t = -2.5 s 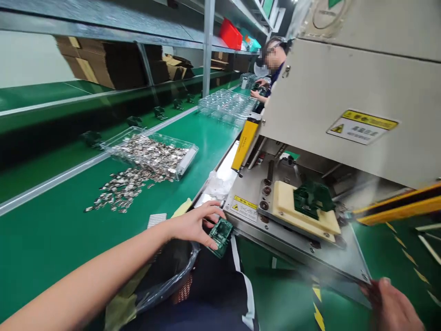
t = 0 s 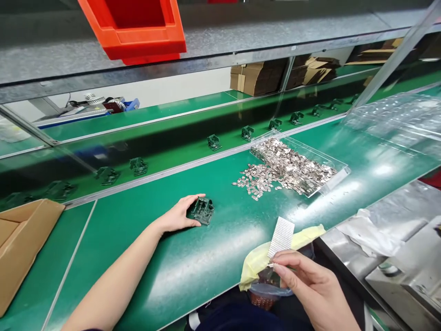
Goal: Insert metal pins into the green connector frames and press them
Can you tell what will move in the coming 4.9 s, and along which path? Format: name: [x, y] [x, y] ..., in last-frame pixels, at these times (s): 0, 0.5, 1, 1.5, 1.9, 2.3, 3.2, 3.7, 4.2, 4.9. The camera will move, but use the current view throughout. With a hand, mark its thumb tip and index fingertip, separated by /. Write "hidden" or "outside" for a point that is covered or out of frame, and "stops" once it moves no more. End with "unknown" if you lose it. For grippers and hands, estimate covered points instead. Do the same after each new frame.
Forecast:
green connector frame: [201, 211] [262, 245] [264, 253] [262, 258] [266, 264] [294, 225] [310, 229] [312, 230] [309, 228] [295, 247]
left hand: [201, 224]/[204, 196] [269, 263]/[257, 232] [264, 264]/[262, 241] [261, 257]/[259, 243] [267, 265]/[262, 248] [297, 232]/[292, 217] [304, 232]/[306, 217] [304, 232]/[307, 217] [303, 231]/[306, 216] [293, 247]/[286, 231]
right hand: [276, 266]/[272, 268] [280, 260]/[277, 265] [272, 259]/[271, 262] [267, 259]/[273, 262] [271, 263]/[284, 276] [314, 268]/[311, 267] [275, 266]/[277, 272] [276, 267]/[275, 276] [276, 262]/[276, 272] [328, 274]/[321, 263]

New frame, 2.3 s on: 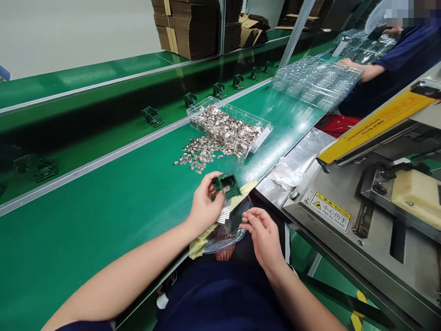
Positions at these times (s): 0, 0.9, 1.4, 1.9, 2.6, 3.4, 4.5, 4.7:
green connector frame: [226, 186] [242, 184] [243, 184] [241, 184] [224, 205] [225, 214] outside outside
left hand: [229, 190]/[225, 179] [238, 188]/[239, 175] [238, 189]/[239, 175] [238, 188]/[238, 174] [222, 206]/[217, 194] [222, 217]/[219, 204] outside outside
right hand: [244, 214]/[244, 215] [217, 226]/[221, 229] [220, 226]/[220, 233] [224, 220]/[225, 228] [248, 216]/[242, 210] [225, 212]/[228, 216] unknown

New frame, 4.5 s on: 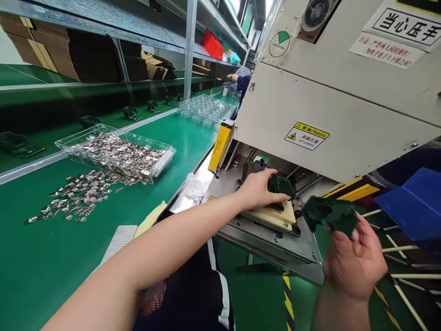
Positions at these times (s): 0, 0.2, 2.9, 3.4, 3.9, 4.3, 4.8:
green connector frame: [331, 217] [302, 192] hidden hidden hidden hidden hidden
green connector frame: [281, 187] [251, 188] outside outside outside outside outside
left hand: [289, 198]/[279, 173] [256, 199]/[249, 174] unknown
right hand: [333, 226]/[357, 212] [302, 202]/[318, 185] unknown

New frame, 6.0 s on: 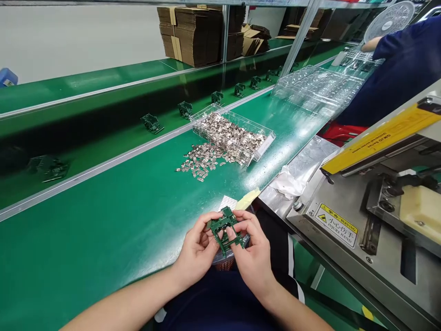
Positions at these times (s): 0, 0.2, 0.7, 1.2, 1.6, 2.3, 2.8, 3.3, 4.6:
green connector frame: [227, 229] [224, 229] [224, 234] [222, 218] [243, 191] [248, 194] [247, 194] [233, 188] [229, 227]
left hand: [223, 235]/[222, 219] [222, 232]/[219, 218] [226, 237]/[222, 221] [229, 224]/[221, 207] [248, 197]/[242, 185] [246, 201]/[245, 187] [244, 201]/[245, 187] [239, 197]/[233, 184] [225, 233]/[222, 215]
right hand: [229, 231]/[230, 235] [230, 230]/[231, 230] [227, 233]/[235, 234] [247, 229]/[245, 232] [228, 234]/[224, 240] [225, 232]/[224, 241] [225, 238]/[225, 247] [231, 230]/[228, 233] [231, 229]/[229, 230]

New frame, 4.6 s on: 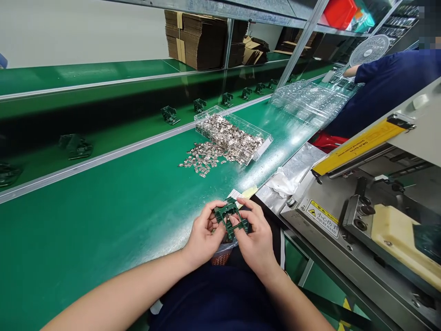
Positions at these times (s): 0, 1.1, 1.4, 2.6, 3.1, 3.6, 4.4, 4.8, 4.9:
green connector frame: [429, 243] [429, 243] [429, 243] [280, 227] [288, 232] [152, 119] [97, 135] [130, 170] [141, 179]
green connector frame: [230, 218] [243, 226] [376, 295] outside stops
left hand: [229, 221]/[226, 206] [245, 231]/[247, 215] [359, 270]/[381, 238] [302, 248]/[309, 222] [298, 245]/[308, 220] [165, 122]/[151, 113] [106, 131]/[83, 126] [134, 163]/[118, 155] [148, 177]/[126, 165]
right hand: [235, 218]/[232, 218] [264, 247]/[272, 209] outside unknown

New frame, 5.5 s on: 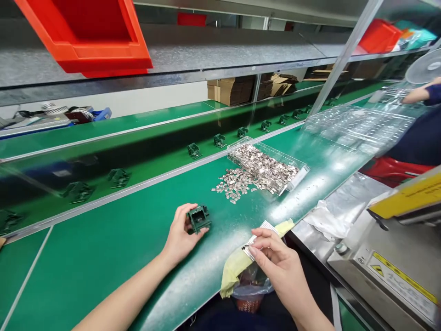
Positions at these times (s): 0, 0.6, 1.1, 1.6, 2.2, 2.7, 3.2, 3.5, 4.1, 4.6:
green connector frame: [198, 219] [245, 254] [246, 256] [247, 260] [260, 248] [279, 232] [284, 240] [280, 234] [270, 226] [267, 247]
left hand: [207, 225]/[197, 205] [255, 268]/[243, 240] [244, 257]/[243, 243] [246, 262]/[244, 246] [259, 247]/[257, 233] [276, 235]/[275, 221] [277, 239]/[277, 225] [277, 235]/[276, 221] [275, 230]/[264, 216] [266, 248]/[263, 234]
right hand: [251, 248]/[250, 252] [253, 257]/[251, 263] [252, 258]/[251, 260] [248, 261]/[256, 264] [278, 266]/[276, 268] [265, 261]/[262, 267] [259, 260]/[260, 266] [259, 266]/[256, 273] [267, 260]/[263, 257] [277, 256]/[274, 255]

